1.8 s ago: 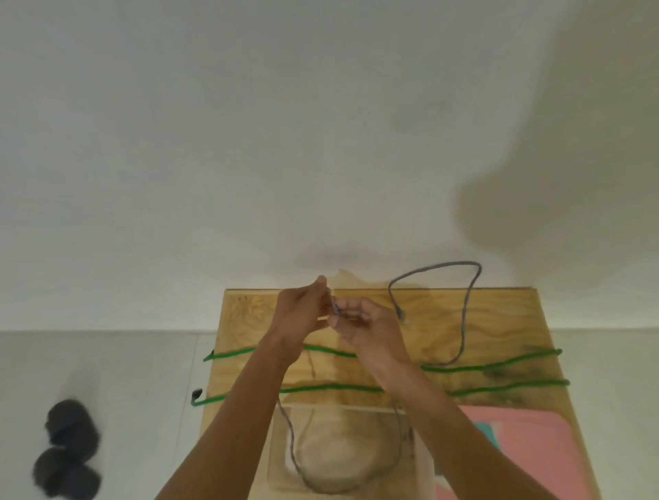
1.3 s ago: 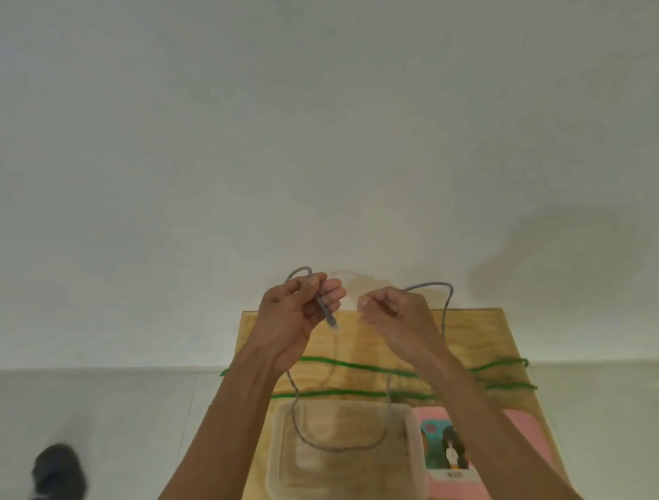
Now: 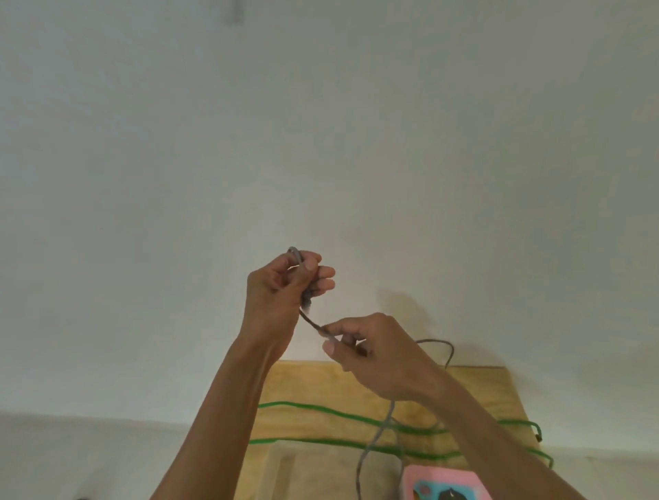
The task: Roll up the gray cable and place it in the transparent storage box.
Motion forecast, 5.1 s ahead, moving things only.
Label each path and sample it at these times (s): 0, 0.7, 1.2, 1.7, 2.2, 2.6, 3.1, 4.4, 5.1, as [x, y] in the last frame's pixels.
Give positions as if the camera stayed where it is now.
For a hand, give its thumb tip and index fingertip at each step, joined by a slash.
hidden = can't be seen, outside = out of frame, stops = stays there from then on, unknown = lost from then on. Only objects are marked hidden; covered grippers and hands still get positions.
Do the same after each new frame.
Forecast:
gray cable: [383, 425] [345, 334] [310, 280] [316, 269] [328, 300] [316, 262] [306, 260] [315, 271] [323, 320]
left hand: [313, 262]/[320, 262] [304, 271]/[328, 286] [302, 242]/[325, 251] [316, 251]/[327, 247] [326, 263]/[349, 301] [325, 249]/[337, 251] [317, 263]/[329, 265] [328, 269]/[342, 266] [335, 278]/[358, 321]
right hand: [326, 338]/[318, 330] [312, 273]/[301, 266] [314, 318]/[305, 317] [327, 329]/[315, 313] [330, 261]/[335, 255] [322, 311]/[311, 321] [329, 317]/[322, 314] [337, 326]/[337, 340] [334, 292]/[342, 274]

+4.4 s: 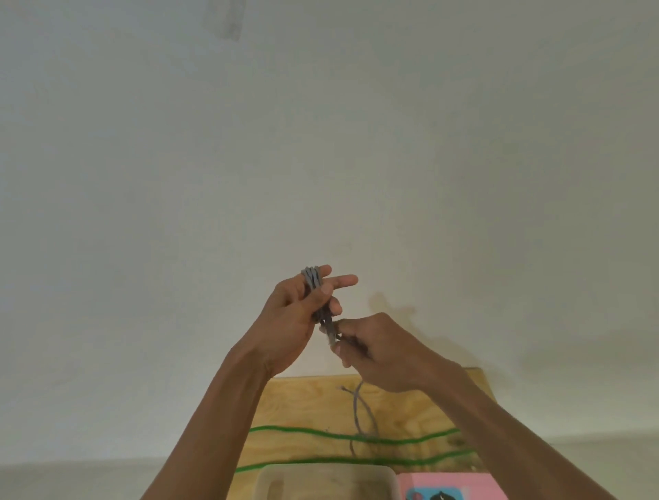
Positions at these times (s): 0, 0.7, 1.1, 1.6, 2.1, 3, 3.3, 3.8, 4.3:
gray cable: [315, 287] [329, 337] [341, 329] [319, 278] [332, 320] [300, 277] [327, 315] [321, 280] [318, 287]
left hand: [329, 284]/[343, 281] [339, 294]/[362, 334] [356, 310]/[374, 327] [336, 287]/[344, 283] [334, 284]/[353, 314] [316, 281]/[322, 290] [325, 282]/[347, 307] [324, 257]/[347, 257] [328, 298]/[330, 315]
right hand: [338, 341]/[339, 356] [340, 308]/[346, 289] [334, 301]/[336, 297] [326, 342]/[316, 339] [342, 280]/[346, 271] [331, 329]/[314, 321] [334, 279]/[342, 269] [325, 319]/[312, 322] [353, 314]/[332, 318]

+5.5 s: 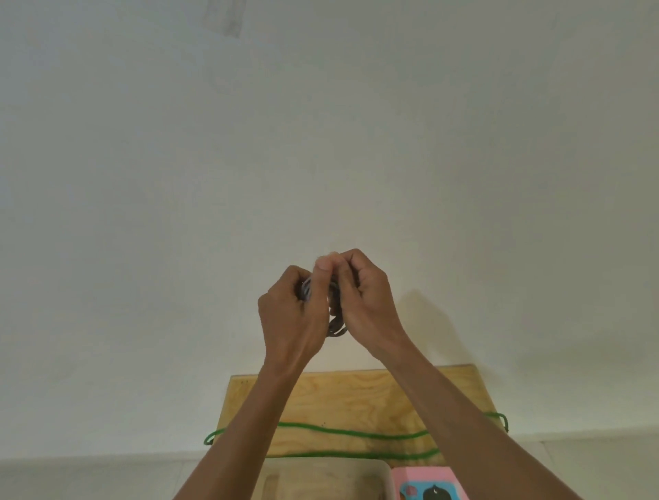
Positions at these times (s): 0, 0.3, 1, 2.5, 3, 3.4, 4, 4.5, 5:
gray cable: [332, 307] [338, 311] [336, 312] [324, 317] [328, 319] [330, 345] [348, 371] [364, 389] [355, 412]
left hand: [316, 255]/[317, 293] [322, 260]/[313, 305] [309, 259]/[311, 294] [299, 275]/[297, 320] [305, 282]/[306, 329] [307, 297]/[311, 342] [341, 318]/[322, 362] [354, 338]/[347, 384] [338, 360]/[353, 404]
right hand: [334, 256]/[329, 275] [340, 271]/[321, 281] [331, 295]/[321, 287] [329, 315]/[332, 313] [336, 317]/[331, 303] [329, 330]/[332, 300] [368, 334]/[364, 328] [374, 378]/[373, 361] [371, 395]/[370, 384]

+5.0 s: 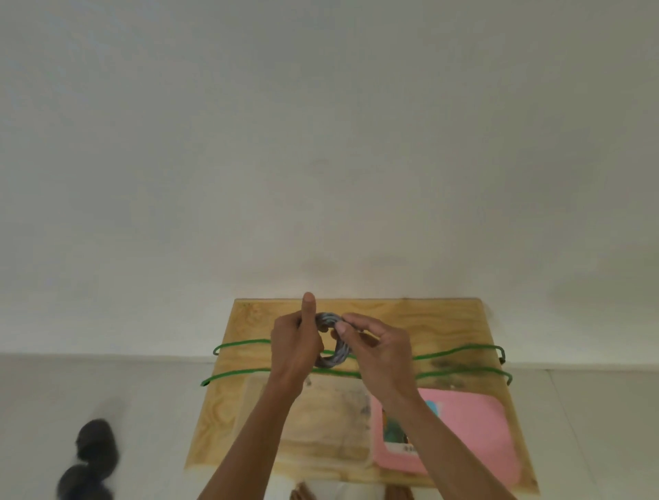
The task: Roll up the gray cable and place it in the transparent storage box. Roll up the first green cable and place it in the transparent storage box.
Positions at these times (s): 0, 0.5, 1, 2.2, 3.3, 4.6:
gray cable: [329, 340] [280, 367] [280, 407] [268, 402] stops
green cable with black plugs: [352, 356] [352, 356] [352, 356] [352, 356] [328, 338] [238, 240]
left hand: [309, 291]/[324, 334] [238, 326]/[259, 342] [246, 387]/[250, 366] [244, 399]/[246, 374] [271, 345]/[279, 338] [206, 217]/[214, 217]
right hand: [341, 327]/[342, 316] [289, 356]/[292, 350] [286, 395]/[288, 393] [283, 390]/[296, 386] [349, 360]/[341, 354] [260, 296]/[255, 265]

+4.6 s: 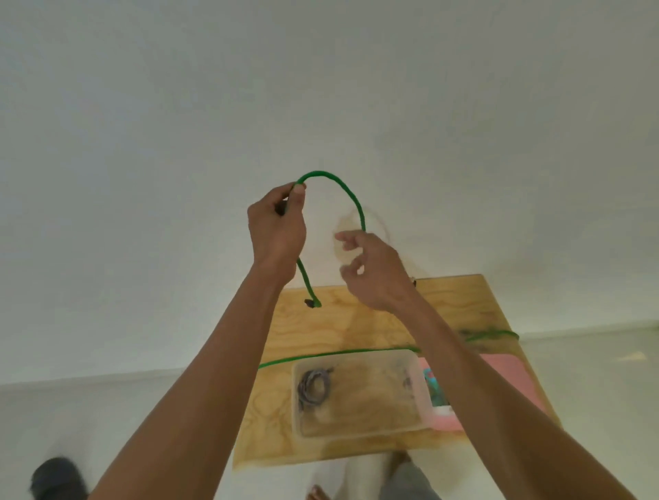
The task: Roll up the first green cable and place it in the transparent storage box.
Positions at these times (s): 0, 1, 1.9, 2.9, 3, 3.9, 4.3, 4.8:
green cable with black plugs: [355, 201] [482, 251] [384, 158] [432, 218] [444, 214] [416, 188] [460, 199] [429, 134]
left hand: [298, 185]/[307, 185] [434, 220]/[441, 230] [407, 157]/[420, 139] [425, 174]/[456, 223] [446, 176]/[472, 207] [407, 171]/[418, 204] [469, 156]/[497, 200] [449, 113]/[459, 124]
right hand: [345, 265]/[337, 235] [397, 170]/[403, 189] [377, 236]/[371, 241] [411, 186]/[410, 175] [421, 172]/[404, 178] [425, 198]/[416, 184] [439, 159]/[424, 161] [417, 214]/[404, 206]

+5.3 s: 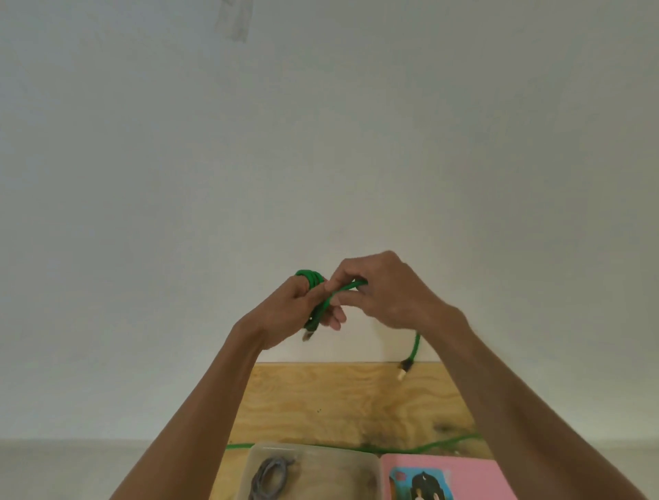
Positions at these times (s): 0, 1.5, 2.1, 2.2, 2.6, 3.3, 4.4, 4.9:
green cable with black plugs: [316, 297] [317, 320] [328, 316] [327, 316] [306, 297] [304, 295] [310, 310] [314, 317]
left hand: [335, 281]/[342, 312] [331, 274]/[344, 324] [315, 256]/[325, 309] [312, 255]/[319, 307] [279, 246]/[285, 294] [280, 246]/[287, 293] [292, 263]/[291, 313] [301, 273]/[304, 302]
right hand: [333, 297]/[330, 286] [326, 304]/[334, 284] [321, 290]/[330, 280] [318, 285]/[328, 278] [321, 295]/[317, 285] [299, 305]/[302, 314] [302, 303]/[313, 288] [309, 311]/[315, 303]

